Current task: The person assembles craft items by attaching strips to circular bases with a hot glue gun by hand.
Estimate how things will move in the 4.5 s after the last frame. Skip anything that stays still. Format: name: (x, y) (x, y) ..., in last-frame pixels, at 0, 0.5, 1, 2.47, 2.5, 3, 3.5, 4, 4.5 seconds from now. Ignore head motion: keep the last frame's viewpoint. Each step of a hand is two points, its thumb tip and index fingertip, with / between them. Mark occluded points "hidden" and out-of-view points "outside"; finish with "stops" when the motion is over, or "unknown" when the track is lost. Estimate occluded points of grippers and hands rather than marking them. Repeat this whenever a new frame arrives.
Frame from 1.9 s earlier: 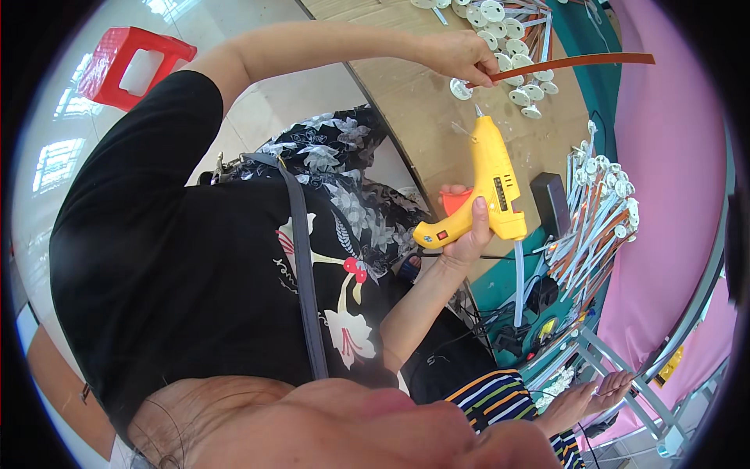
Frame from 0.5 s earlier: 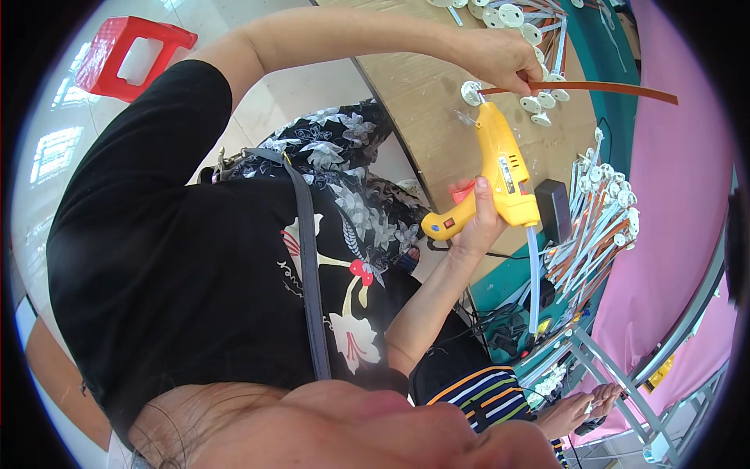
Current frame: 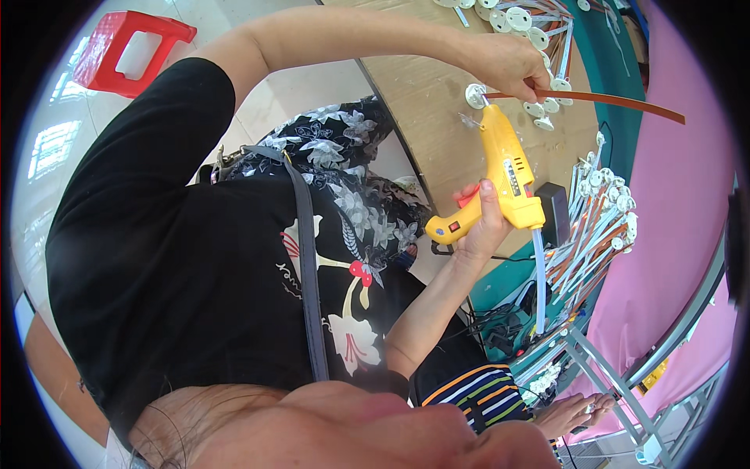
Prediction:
yellow hot glue gun: (506, 174) (509, 180) (512, 184) (504, 192) (504, 192) (497, 182) (497, 186) (498, 181) (497, 175)
grey and brown strip with white round base: (577, 95) (578, 93) (579, 96) (570, 78) stops
right hand: (487, 180)/(498, 173) (493, 186)/(496, 184) (500, 190)/(491, 191) (486, 198)/(490, 187) (485, 197)/(489, 187) (477, 189)/(487, 178) (477, 192)/(485, 183) (481, 187)/(490, 177) (474, 184)/(485, 173)

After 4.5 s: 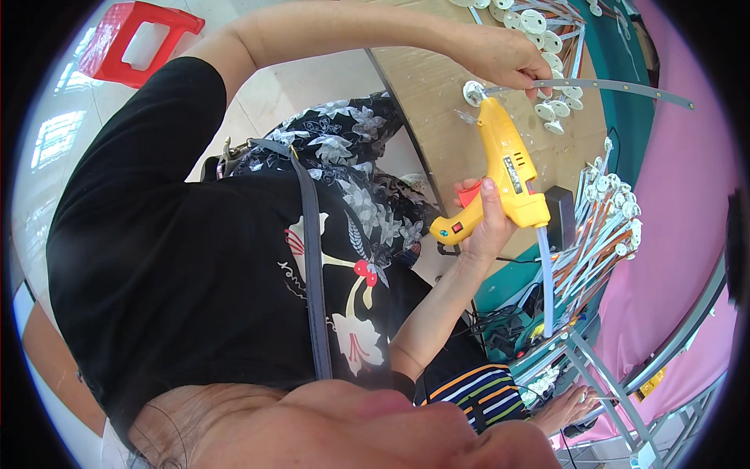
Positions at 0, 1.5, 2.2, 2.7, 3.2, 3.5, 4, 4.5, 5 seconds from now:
yellow hot glue gun: (509, 171) (505, 174) (509, 172) (519, 200) (517, 199) (515, 205) (514, 201) (518, 228) (518, 226)
grey and brown strip with white round base: (578, 82) (573, 82) (573, 82) (577, 81) (579, 79) (573, 50) hidden hidden hidden
left hand: (530, 88)/(542, 93) (527, 88)/(540, 93) (526, 89)/(539, 92) (521, 88)/(532, 92) (465, 96)/(500, 79) (468, 87)/(492, 66) outside unknown
right hand: (486, 179)/(496, 169) (484, 179)/(498, 173) (486, 176)/(496, 172) (504, 206)/(497, 200) (508, 207)/(493, 197) (506, 215)/(491, 203) (508, 219)/(492, 207) (512, 248)/(496, 229) (517, 249)/(500, 230)

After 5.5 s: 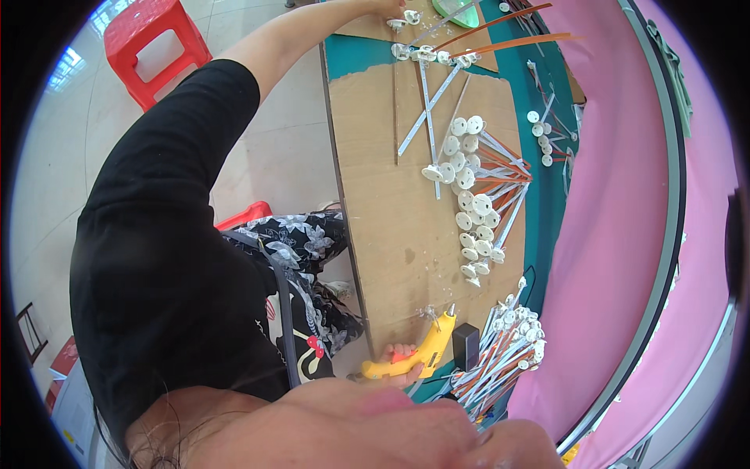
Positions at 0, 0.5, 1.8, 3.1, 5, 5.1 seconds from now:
yellow hot glue gun: (430, 348) (426, 352) (429, 345) (431, 336) (416, 343) (415, 343)
grey and brown strip with white round base: hidden hidden (538, 168) (496, 197) (496, 282) (496, 282)
left hand: (397, 15)/(403, 3) (398, 65)/(404, 59) (460, 189)/(461, 184) (459, 220)/(463, 212) (463, 293)/(461, 286) (463, 293)/(461, 286)
right hand: (425, 367)/(415, 349) (474, 352)/(483, 343) (422, 362)/(413, 341) (422, 349)/(414, 332) (398, 346)/(413, 339) (398, 346)/(413, 339)

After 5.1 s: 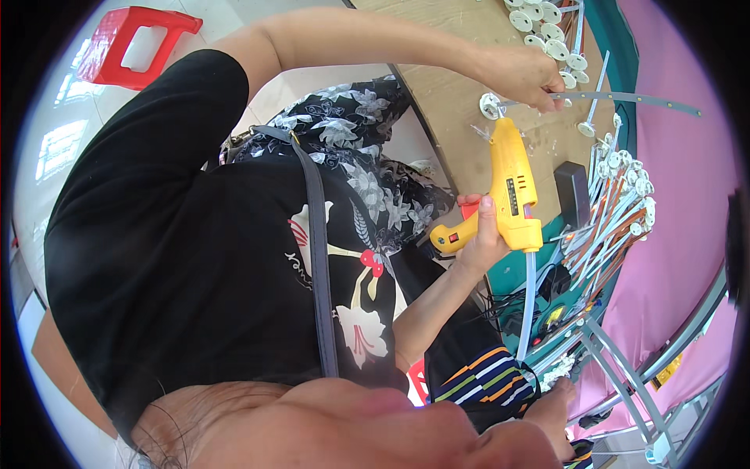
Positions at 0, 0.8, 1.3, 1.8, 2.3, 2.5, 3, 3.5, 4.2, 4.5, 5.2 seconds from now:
grey and brown strip with white round base: (592, 95) (592, 98) (592, 94) (593, 99) (587, 82) (586, 78) (581, 77) (584, 86) (586, 92) (585, 90) (584, 86)
left hand: (555, 113)/(550, 107) (552, 112)/(551, 108) (550, 113)/(552, 107) (552, 115)/(552, 111) (540, 103)/(546, 98) (537, 97)/(546, 94) (533, 89)/(545, 88) (534, 96)/(544, 96) (534, 99)/(543, 97) unknown

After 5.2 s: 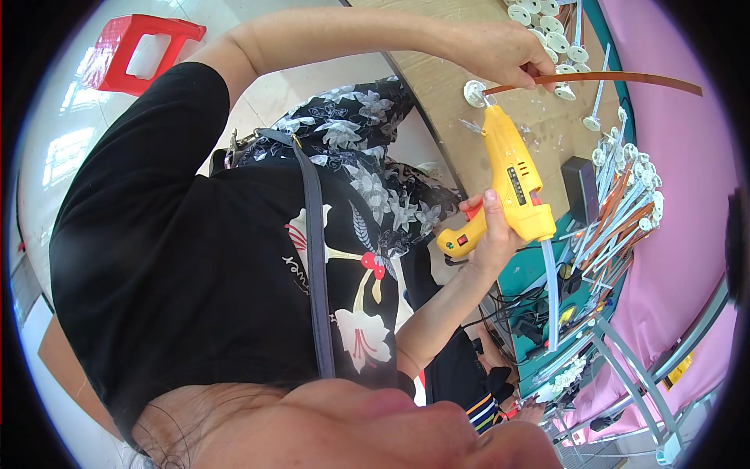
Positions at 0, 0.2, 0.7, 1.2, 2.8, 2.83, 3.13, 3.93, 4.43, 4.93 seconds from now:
yellow hot glue gun: (512, 178) (513, 181) (535, 207) (535, 199) (536, 189) (535, 188) (537, 193) (532, 201) stops
grey and brown strip with white round base: (585, 75) (583, 80) (586, 102) (556, 133) hidden hidden hidden hidden hidden hidden
grey and brown strip with white round base: hidden hidden hidden hidden hidden hidden hidden hidden outside (595, 52)
left hand: (533, 89)/(543, 88) (533, 91)/(542, 89) (479, 101)/(504, 97) (466, 104)/(489, 95) outside outside outside outside outside (516, 74)/(524, 73)
right hand: (492, 188)/(502, 183) (492, 191)/(501, 186) (522, 218)/(508, 210) (526, 209)/(512, 198) (532, 209)/(515, 196) (532, 210)/(515, 196) (531, 213)/(515, 195) (528, 222)/(512, 200) (527, 219)/(511, 196) (514, 210)/(503, 195)

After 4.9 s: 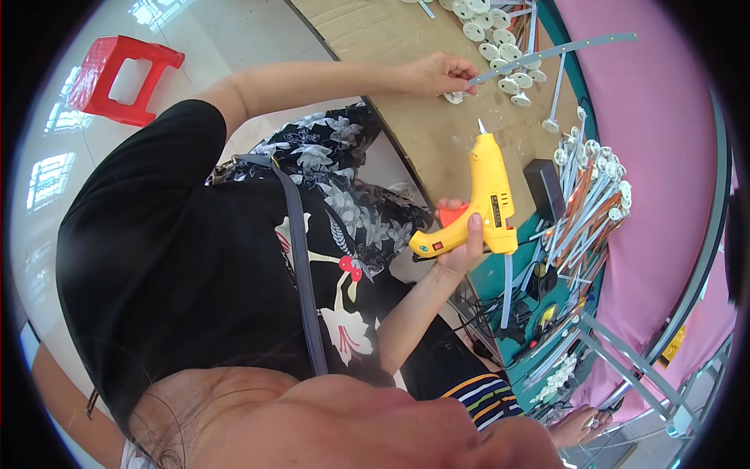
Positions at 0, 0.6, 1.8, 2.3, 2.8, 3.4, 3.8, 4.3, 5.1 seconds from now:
yellow hot glue gun: (489, 199) (475, 179) (473, 178) (477, 175) (477, 172) (479, 180) (487, 186) (471, 175) (472, 159)
grey and brown strip with white round base: (541, 54) (540, 87) (536, 70) (536, 76) (534, 73) (537, 78) (530, 69) stops
left hand: (467, 86)/(475, 84) (481, 84)/(500, 80) (508, 95)/(512, 87) (510, 98)/(513, 91) (509, 96)/(512, 88) (507, 100)/(512, 93) (497, 91)/(498, 86) (488, 79)/(501, 77) (493, 85)/(506, 82)
right hand: (476, 213)/(465, 200) (461, 195)/(458, 186) (456, 186)/(460, 181) (460, 183)/(467, 177) (460, 181)/(469, 177) (464, 188)/(465, 187) (464, 197)/(464, 192) (456, 189)/(459, 182) (456, 168)/(463, 163)

